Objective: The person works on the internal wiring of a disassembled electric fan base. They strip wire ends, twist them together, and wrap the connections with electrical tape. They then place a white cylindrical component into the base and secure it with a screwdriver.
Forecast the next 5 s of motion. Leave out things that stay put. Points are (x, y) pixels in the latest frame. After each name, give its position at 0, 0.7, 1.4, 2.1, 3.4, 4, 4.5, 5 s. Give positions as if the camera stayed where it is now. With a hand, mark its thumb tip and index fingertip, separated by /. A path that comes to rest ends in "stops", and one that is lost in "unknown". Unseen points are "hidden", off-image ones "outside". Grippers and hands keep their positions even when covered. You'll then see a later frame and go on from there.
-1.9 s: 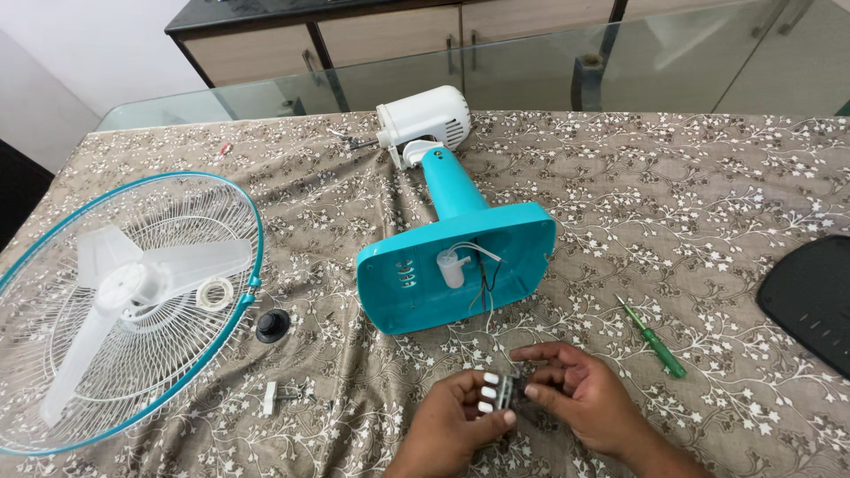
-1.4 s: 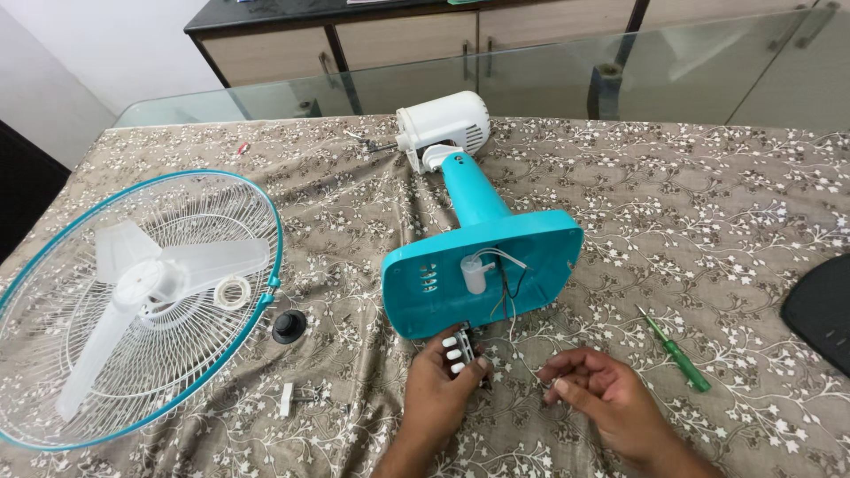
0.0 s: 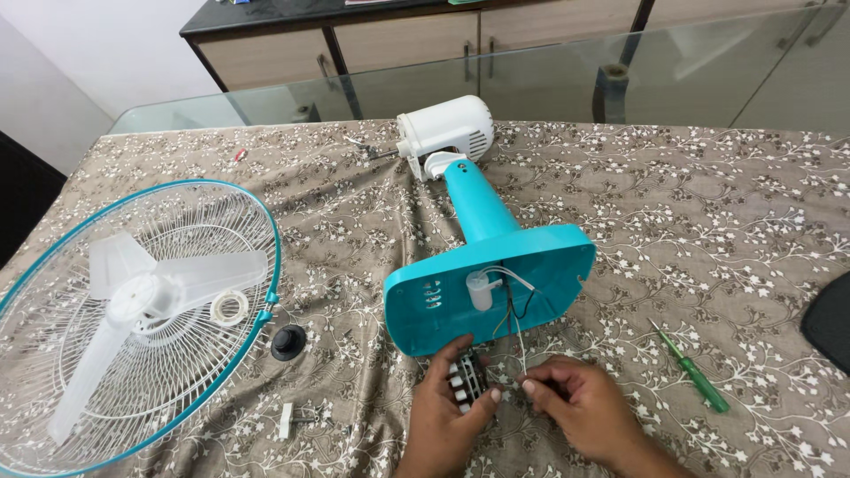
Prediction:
black switch block with white buttons: (466, 380) (476, 411) hidden hidden hidden hidden (463, 413) (463, 413)
left hand: (497, 393)/(471, 338) (497, 399)/(487, 370) (510, 390)/(528, 372) (522, 373)/(527, 365) (520, 374)/(526, 368) (513, 379)/(528, 368) (455, 398)/(461, 375) (481, 461)/(439, 353)
right hand: (529, 388)/(525, 388) (533, 395)/(530, 395) (532, 397)/(543, 364) (551, 384)/(545, 362) (536, 370)/(549, 368) (542, 352)/(532, 369) (528, 360)/(523, 364) (527, 369)/(526, 368)

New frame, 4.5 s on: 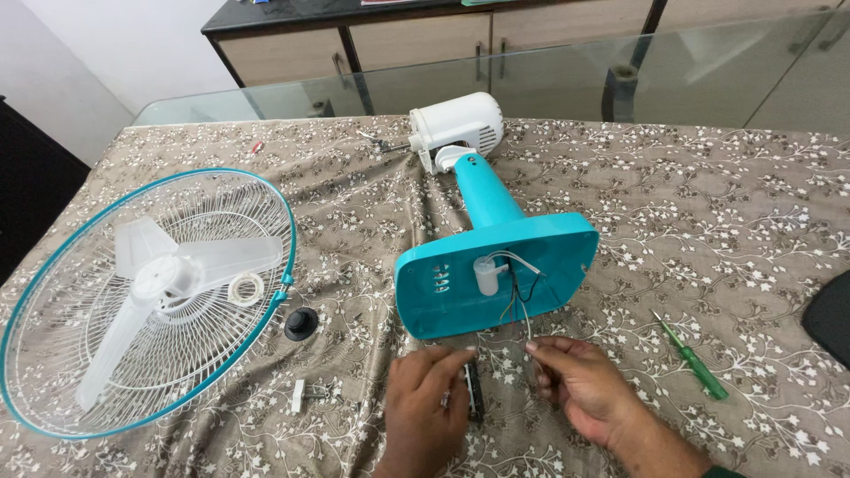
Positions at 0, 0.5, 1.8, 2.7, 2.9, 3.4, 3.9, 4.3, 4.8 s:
black switch block with white buttons: (471, 390) (471, 390) (513, 383) (513, 385) (499, 376) stops
left hand: (462, 376)/(469, 354) (485, 437)/(448, 335) (518, 429)/(501, 350) (514, 426)/(501, 352) (513, 418)/(486, 344) (512, 419)/(480, 346) (516, 422)/(479, 352) stops
right hand: (534, 347)/(529, 351) (533, 356)/(531, 355) (534, 362)/(526, 357) (526, 364)/(517, 364) (537, 355)/(524, 354) (537, 351)/(528, 343) (525, 349)/(523, 346) (522, 352)/(522, 348) (518, 354)/(518, 350)

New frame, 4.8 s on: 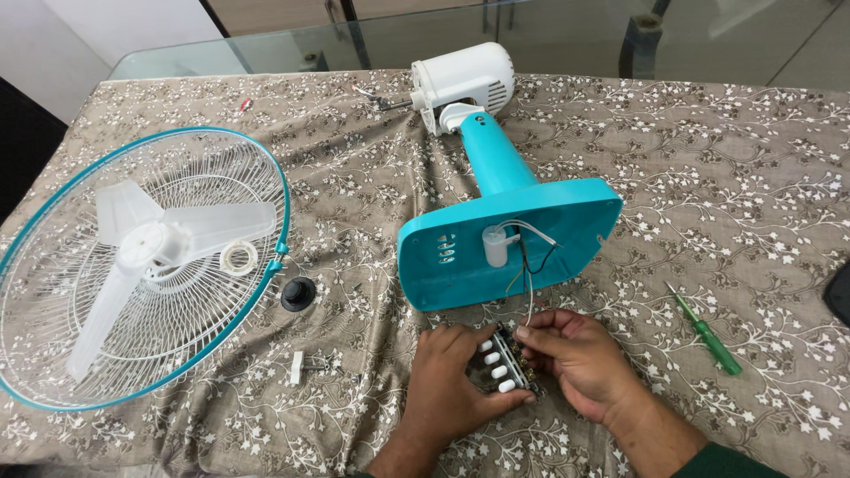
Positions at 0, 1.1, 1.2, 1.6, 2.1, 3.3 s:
left hand: (528, 404)/(490, 329) (532, 388)/(498, 310) (534, 388)/(497, 312) (530, 383)/(497, 314) (526, 382)/(498, 315) (528, 390)/(498, 316)

